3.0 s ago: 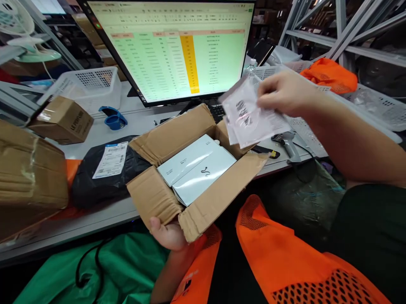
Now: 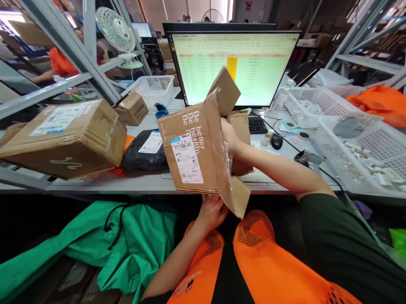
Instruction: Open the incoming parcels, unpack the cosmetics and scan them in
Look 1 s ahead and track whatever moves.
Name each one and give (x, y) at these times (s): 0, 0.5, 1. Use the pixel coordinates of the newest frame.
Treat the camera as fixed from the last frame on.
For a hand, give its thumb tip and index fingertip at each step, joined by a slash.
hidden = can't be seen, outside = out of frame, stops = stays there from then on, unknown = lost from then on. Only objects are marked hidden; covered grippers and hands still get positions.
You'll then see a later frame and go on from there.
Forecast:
open cardboard shipping box: (200, 148) (222, 171) (212, 172)

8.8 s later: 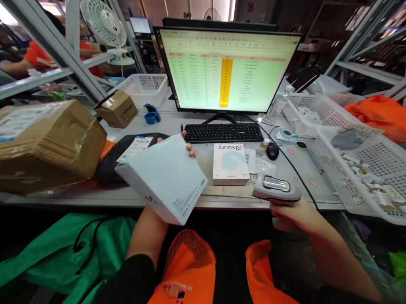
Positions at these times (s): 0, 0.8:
white cosmetics box: (164, 178) (177, 161)
grey handheld barcode scanner: (277, 190) (307, 184)
right hand: (265, 207)/(270, 206) (296, 192)/(297, 191)

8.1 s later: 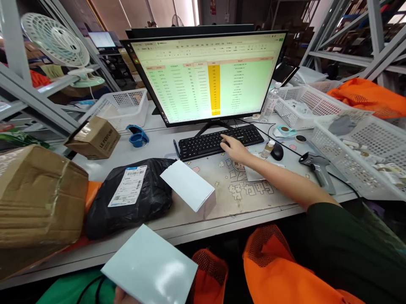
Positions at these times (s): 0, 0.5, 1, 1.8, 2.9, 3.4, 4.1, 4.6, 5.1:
white cosmetics box: (190, 188) (192, 179) (246, 236) hidden hidden hidden hidden hidden hidden
small amber bottle with white cap: (268, 149) (268, 149) (268, 149) hidden (249, 145) (227, 158) (247, 174) stops
grey handheld barcode scanner: (317, 167) (317, 167) (317, 167) hidden (339, 165) (287, 177) (316, 165) stops
right hand: (222, 146)/(221, 136) (204, 201)/(205, 178) (271, 257)/(265, 230) unknown

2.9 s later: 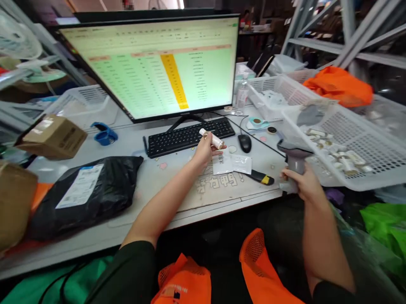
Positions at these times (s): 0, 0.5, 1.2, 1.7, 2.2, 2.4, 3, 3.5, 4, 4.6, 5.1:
small amber bottle with white cap: (213, 139) (187, 153) (208, 169) (207, 168) (207, 167) (206, 167) (206, 168) (205, 166) (202, 164) stops
grey handheld barcode scanner: (294, 155) (241, 170) (281, 156) stops
left hand: (214, 131)/(215, 136) (198, 157)/(189, 149) (211, 177)/(210, 165) (209, 175)/(208, 164) (209, 174)/(208, 164) (209, 175)/(208, 164) (208, 174)/(207, 163) (207, 172)/(206, 164) (205, 172)/(204, 164) (204, 170)/(203, 157) (204, 170)/(203, 155)
right hand: (278, 168)/(282, 166) (236, 187)/(242, 187) (236, 150)/(236, 147) (209, 138)/(212, 134) (215, 141)/(218, 132) (216, 139)/(217, 128) (199, 132)/(201, 128) (209, 143)/(211, 136) (208, 145)/(210, 137) (208, 142)/(206, 135) (210, 142)/(209, 133)

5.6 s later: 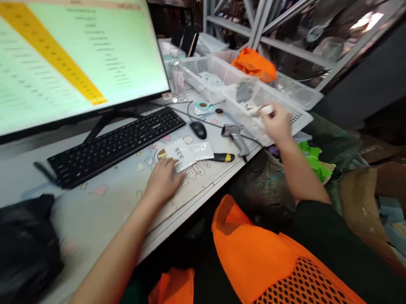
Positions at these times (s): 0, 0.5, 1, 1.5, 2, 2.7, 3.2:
white sample sachets: (192, 153) (197, 148) (182, 150) (181, 156) (195, 155) (212, 62) (204, 77)
left hand: (185, 172)/(179, 160) (179, 144)/(181, 149) (170, 154)/(166, 151) (165, 158)/(165, 156) (184, 162)/(183, 145) (133, 170)/(125, 162) (145, 179)/(146, 170)
right hand: (261, 112)/(261, 108) (237, 143)/(240, 137) (230, 154)/(231, 153) (222, 149)/(222, 145) (224, 137)/(225, 133) (199, 81)/(200, 80) (162, 135)/(159, 129)

